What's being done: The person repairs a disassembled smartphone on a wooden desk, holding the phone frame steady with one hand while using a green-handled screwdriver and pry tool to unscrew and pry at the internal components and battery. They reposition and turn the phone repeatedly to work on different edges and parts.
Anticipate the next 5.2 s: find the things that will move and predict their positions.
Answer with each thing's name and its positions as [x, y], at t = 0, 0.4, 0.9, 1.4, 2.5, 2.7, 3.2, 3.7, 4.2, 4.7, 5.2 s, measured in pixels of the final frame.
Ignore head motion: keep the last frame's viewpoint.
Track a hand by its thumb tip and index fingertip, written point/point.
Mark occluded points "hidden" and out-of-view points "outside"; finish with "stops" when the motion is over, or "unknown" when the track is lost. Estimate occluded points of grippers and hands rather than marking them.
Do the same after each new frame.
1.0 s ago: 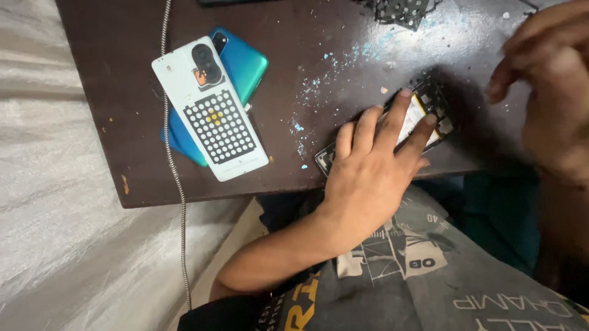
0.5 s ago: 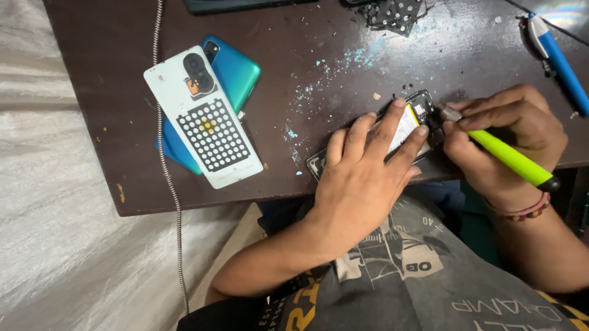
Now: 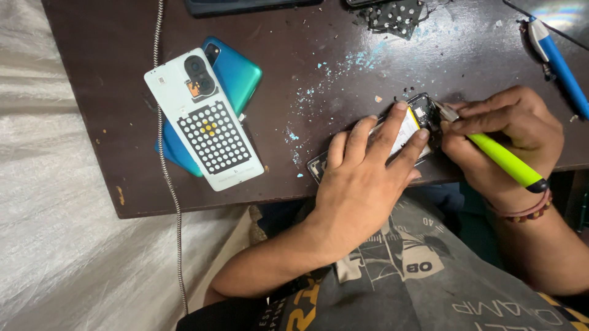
green-handled pry tool: [495, 151] [491, 144] [484, 147] [490, 136] [504, 131] [511, 128] [512, 116] [505, 94] [507, 105] [512, 110] [506, 89]
left hand: [416, 177]/[424, 134] [414, 176]/[423, 134] [416, 177]/[423, 132] [414, 173]/[423, 132] [413, 173]/[421, 129] [413, 173]/[422, 129] [411, 171]/[420, 130] [407, 172]/[418, 130] stops
right hand: [441, 130]/[460, 129] [441, 129]/[460, 128] [436, 128]/[457, 128] [440, 124]/[459, 120] [452, 119]/[471, 118] [456, 117]/[474, 116] [452, 110]/[472, 110] [454, 103]/[464, 95] [451, 104]/[467, 104] [453, 108]/[472, 106] [453, 99]/[468, 95]

